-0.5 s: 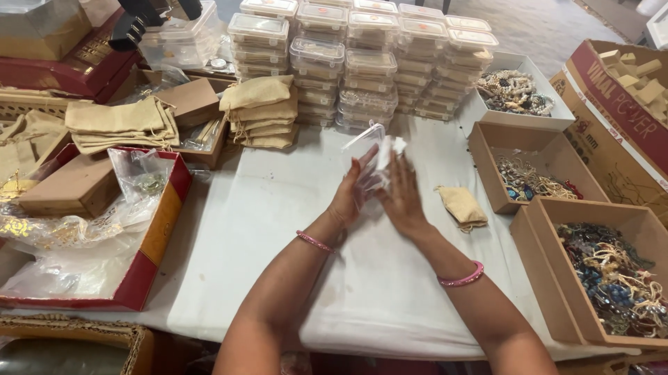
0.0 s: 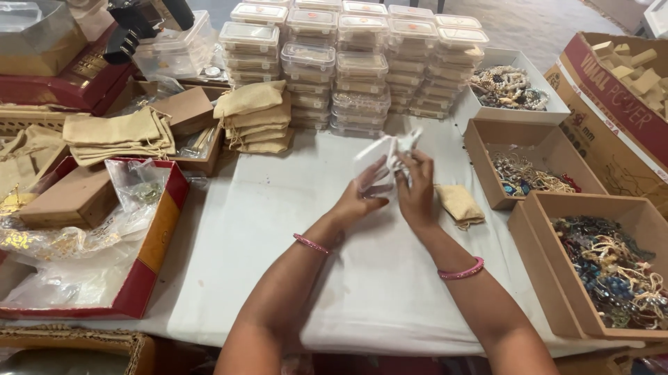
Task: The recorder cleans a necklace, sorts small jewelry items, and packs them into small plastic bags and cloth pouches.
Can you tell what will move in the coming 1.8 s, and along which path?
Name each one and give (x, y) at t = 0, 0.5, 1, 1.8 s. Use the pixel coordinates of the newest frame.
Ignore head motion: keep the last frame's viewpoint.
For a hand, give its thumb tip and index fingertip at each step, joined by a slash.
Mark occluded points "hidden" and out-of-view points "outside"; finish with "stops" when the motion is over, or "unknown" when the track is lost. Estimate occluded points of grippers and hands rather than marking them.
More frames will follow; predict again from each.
white cloth: (402, 152) (402, 148) (395, 165) (378, 178)
left hand: (386, 201)/(383, 158) (382, 208)/(390, 176) (381, 206)/(389, 182) (383, 195)/(378, 150)
right hand: (397, 174)/(395, 156) (389, 190)/(385, 173) (383, 195)/(378, 184) (376, 200)/(369, 191)

